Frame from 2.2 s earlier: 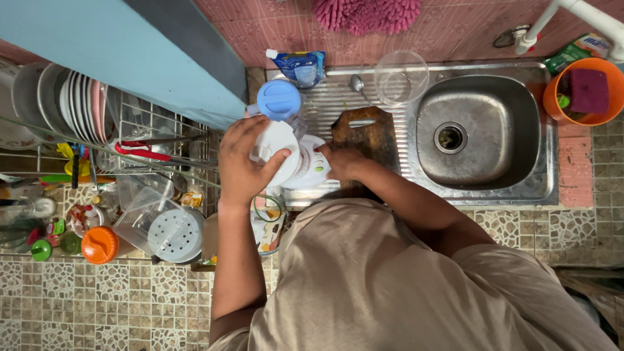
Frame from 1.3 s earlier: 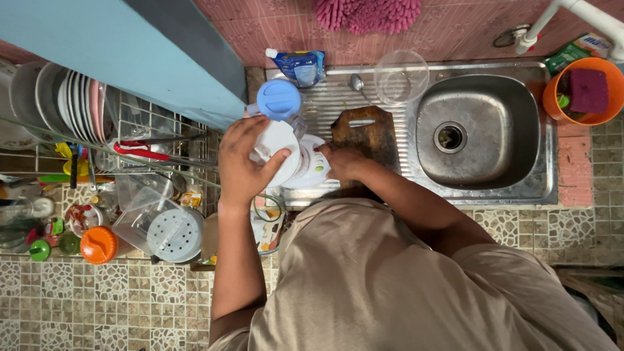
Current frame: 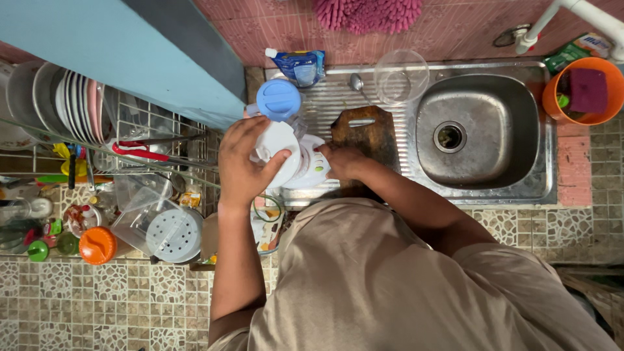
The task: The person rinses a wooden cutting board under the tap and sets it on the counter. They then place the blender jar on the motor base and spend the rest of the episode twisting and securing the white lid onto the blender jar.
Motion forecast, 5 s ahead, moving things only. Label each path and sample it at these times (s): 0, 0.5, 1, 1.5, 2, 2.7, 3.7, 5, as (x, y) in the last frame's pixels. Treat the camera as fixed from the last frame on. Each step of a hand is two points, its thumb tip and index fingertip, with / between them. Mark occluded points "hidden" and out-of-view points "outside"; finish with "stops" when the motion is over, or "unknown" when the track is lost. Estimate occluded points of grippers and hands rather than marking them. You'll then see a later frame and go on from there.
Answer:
left hand: (290, 153)/(268, 122) (289, 153)/(268, 122) (288, 153)/(267, 121) (288, 152)/(267, 121) (290, 152)/(267, 121) (291, 155)/(269, 123) (291, 155)/(266, 121) (264, 199)/(292, 160)
right hand: (329, 177)/(320, 147) (328, 178)/(321, 147) (329, 177)/(319, 147) (329, 177)/(319, 147) (335, 183)/(318, 148) (339, 181)/(319, 148) (337, 182)/(318, 147) (292, 116)/(303, 124)

